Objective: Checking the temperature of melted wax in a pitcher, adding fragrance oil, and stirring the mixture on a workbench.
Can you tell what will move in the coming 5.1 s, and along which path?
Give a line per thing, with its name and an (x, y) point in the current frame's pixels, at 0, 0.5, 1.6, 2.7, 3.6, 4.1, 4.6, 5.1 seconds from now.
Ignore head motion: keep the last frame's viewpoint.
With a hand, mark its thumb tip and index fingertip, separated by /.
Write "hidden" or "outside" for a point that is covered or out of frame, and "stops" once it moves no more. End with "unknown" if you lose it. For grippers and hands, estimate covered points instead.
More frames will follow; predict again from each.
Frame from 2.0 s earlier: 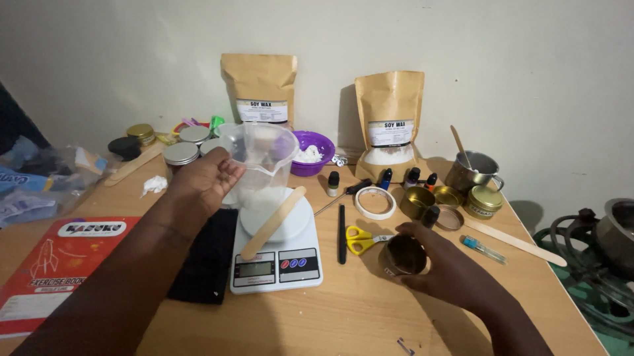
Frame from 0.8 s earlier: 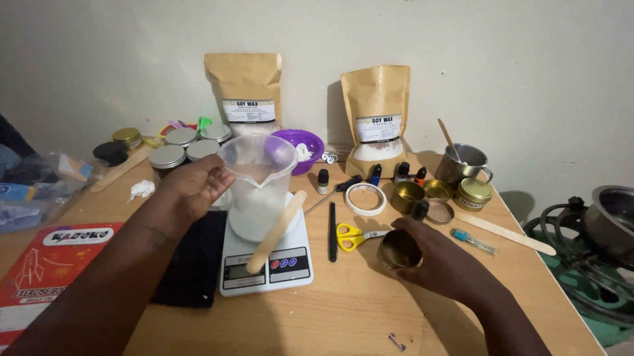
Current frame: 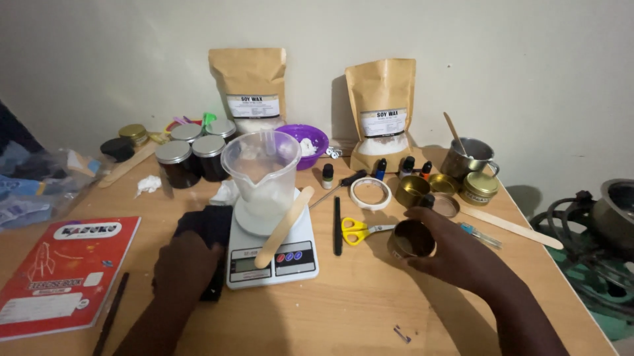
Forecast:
open gold candle tin: (412, 241) (423, 238) (432, 236) (439, 222) (427, 233) (428, 240) (424, 233) (425, 228)
dark folded cloth: (201, 247) (171, 263) (402, 308) (387, 279) (400, 314) (410, 301) (419, 290) (417, 290)
left hand: (220, 245)/(197, 253) (138, 235)/(146, 242) (460, 355)/(474, 326) (434, 283)/(430, 243) (453, 340)/(464, 315) unknown
right hand: (407, 265)/(406, 218) (418, 259)/(416, 216) (423, 258)/(427, 210) (425, 243)/(434, 190) (415, 252)/(423, 200) (430, 261)/(420, 213) (416, 254)/(417, 212) (419, 246)/(425, 208)

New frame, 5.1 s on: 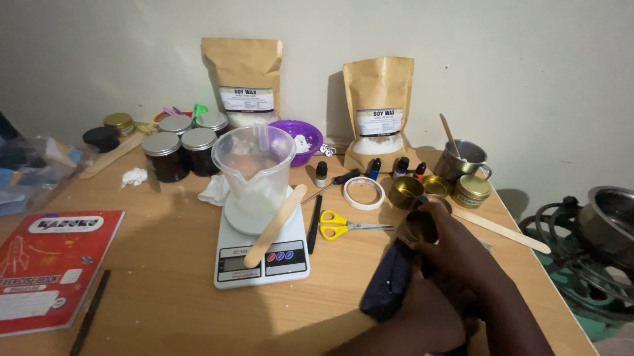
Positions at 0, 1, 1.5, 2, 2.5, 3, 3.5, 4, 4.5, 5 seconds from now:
open gold candle tin: (418, 229) (424, 227) (410, 234) (391, 244) (376, 252) (366, 258) (368, 254) (394, 253) (396, 261) (400, 259)
dark folded cloth: (408, 292) (355, 319) (278, 321) (202, 322) (151, 313) (140, 282) (133, 278) (143, 270) stops
white digital kitchen scale: (262, 239) (262, 239) (262, 239) (262, 239) (252, 230) (247, 214) stops
left hand: (475, 320)/(477, 297) outside/(416, 337) unknown
right hand: (412, 247)/(419, 210) (414, 247)/(424, 209) (405, 254)/(410, 210) (386, 265)/(390, 223) (370, 271)/(374, 230) (363, 278)/(365, 233) (365, 274)/(366, 232) (380, 274)/(373, 226) (398, 295)/(386, 224) (398, 282)/(385, 223)

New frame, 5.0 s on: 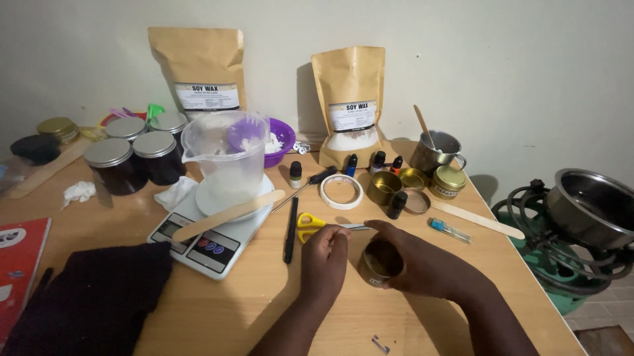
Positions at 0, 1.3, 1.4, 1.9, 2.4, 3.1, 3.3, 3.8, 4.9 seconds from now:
open gold candle tin: (381, 262) (372, 261) (371, 264) (370, 264) (368, 266) stops
crumpled white tissue: (175, 194) (175, 194) (175, 194) (175, 194) (175, 194) (175, 194) (175, 194) (184, 185) (363, 240)
left hand: (342, 232)/(353, 234) (340, 229)/(351, 237) (339, 230)/(349, 238) (339, 229)/(350, 236) (339, 229)/(350, 237) (322, 224)/(336, 231) (186, 177)/(213, 193) (164, 176)/(164, 187) (377, 237)/(372, 225)
right hand: (381, 287)/(364, 225) (376, 285)/(365, 222) (375, 291)/(364, 219) (372, 290)/(363, 229) (365, 291)/(352, 230) (400, 216)/(398, 215) (393, 216)/(397, 215) (399, 207)/(398, 199) (375, 240)/(373, 225)

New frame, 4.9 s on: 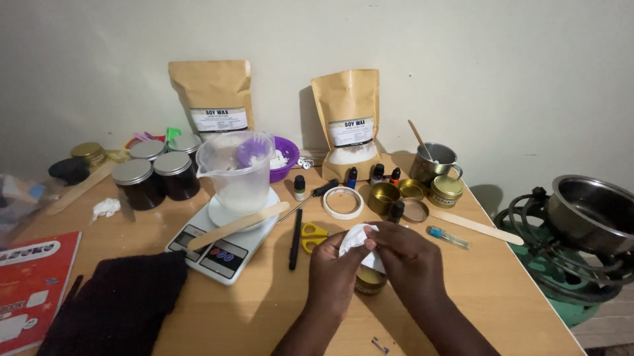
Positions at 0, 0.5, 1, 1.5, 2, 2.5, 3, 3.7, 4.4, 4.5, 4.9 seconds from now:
crumpled white tissue: (361, 244) (352, 243) (356, 244) (369, 234) (398, 254) (390, 261) (384, 286) (386, 287) (398, 287) (392, 299) (376, 309)
left hand: (373, 241)/(370, 231) (343, 238)/(330, 228) (352, 245)/(338, 252) (341, 235)/(363, 236) (362, 297)/(363, 230) (371, 291)/(374, 257) (368, 294)/(370, 249) (363, 297)/(366, 247) (367, 298)/(370, 253) (366, 297)/(368, 251) (365, 299)/(365, 244)
right hand: (372, 244)/(369, 230) (379, 235)/(378, 211) (368, 242)/(371, 223) (375, 236)/(367, 219) (404, 256)/(396, 252) (401, 275)/(382, 272) (369, 291)/(385, 302) (390, 289)/(378, 278) (403, 282)/(394, 284) (397, 300)/(395, 298) (382, 307)/(373, 306)

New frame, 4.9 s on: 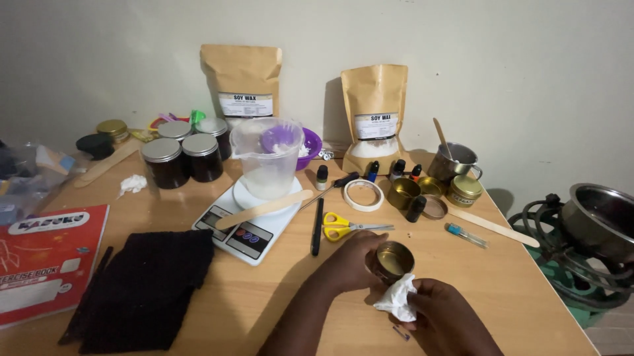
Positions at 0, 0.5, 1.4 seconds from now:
crumpled white tissue: (397, 299) (385, 295) (393, 301)
left hand: (388, 288)/(387, 236) (377, 296)/(389, 276) (380, 289)/(377, 274)
right hand: (402, 297)/(394, 296) (420, 254)/(414, 279) (393, 285)/(385, 240)

